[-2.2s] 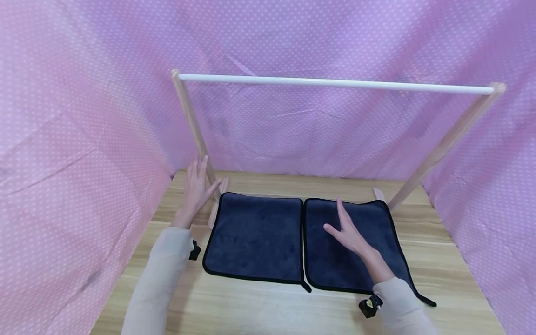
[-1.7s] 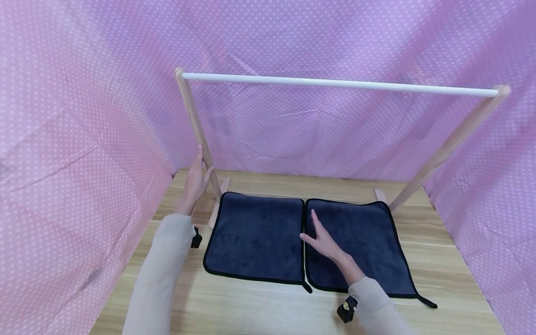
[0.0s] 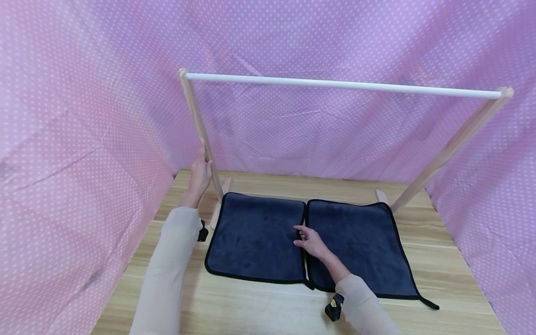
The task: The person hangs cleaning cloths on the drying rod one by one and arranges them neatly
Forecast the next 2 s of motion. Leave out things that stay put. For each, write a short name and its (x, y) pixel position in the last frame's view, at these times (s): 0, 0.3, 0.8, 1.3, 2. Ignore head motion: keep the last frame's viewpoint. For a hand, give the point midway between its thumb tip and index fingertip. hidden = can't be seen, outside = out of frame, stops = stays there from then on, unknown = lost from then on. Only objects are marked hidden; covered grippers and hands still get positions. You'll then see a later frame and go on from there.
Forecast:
dark gray cleaning cloth with blue underside: (259, 238) (258, 236) (255, 233) (264, 228) (281, 199)
right hand: (292, 237) (287, 230) (279, 214) (280, 195) (286, 165)

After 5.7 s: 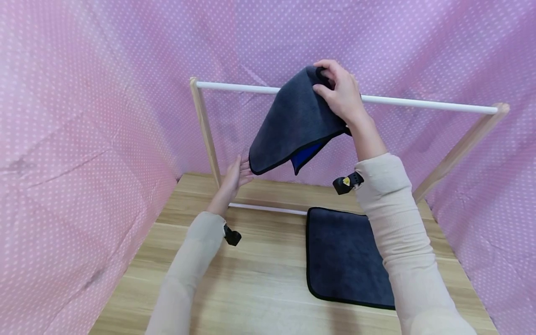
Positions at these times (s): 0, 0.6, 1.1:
left hand: (242, 156) (234, 150) (235, 143)

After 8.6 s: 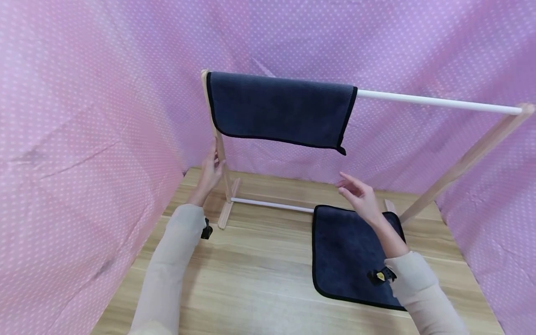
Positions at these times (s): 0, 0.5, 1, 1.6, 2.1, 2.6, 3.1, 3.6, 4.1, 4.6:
right hand: (339, 182) (341, 202) (348, 218) (360, 238) (374, 245) (390, 251) (404, 255) (407, 256) (404, 257) (398, 237)

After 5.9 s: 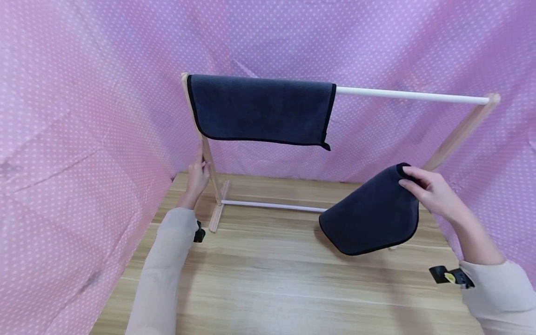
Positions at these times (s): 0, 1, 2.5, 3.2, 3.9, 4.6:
dark gray cleaning cloth with pink underside: (374, 215) (391, 148) (402, 125) (398, 125) (393, 126) (393, 126)
left hand: (202, 150) (202, 150) (201, 151) (202, 153) (256, 169) (320, 171)
right hand: (403, 178) (425, 106) (441, 54) (442, 59) (439, 62) (438, 62)

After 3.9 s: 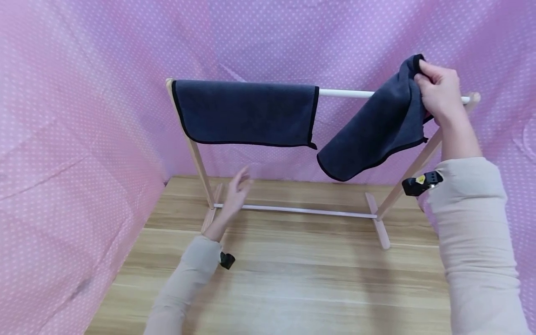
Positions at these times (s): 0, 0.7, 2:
left hand: (247, 173) (311, 172) unknown

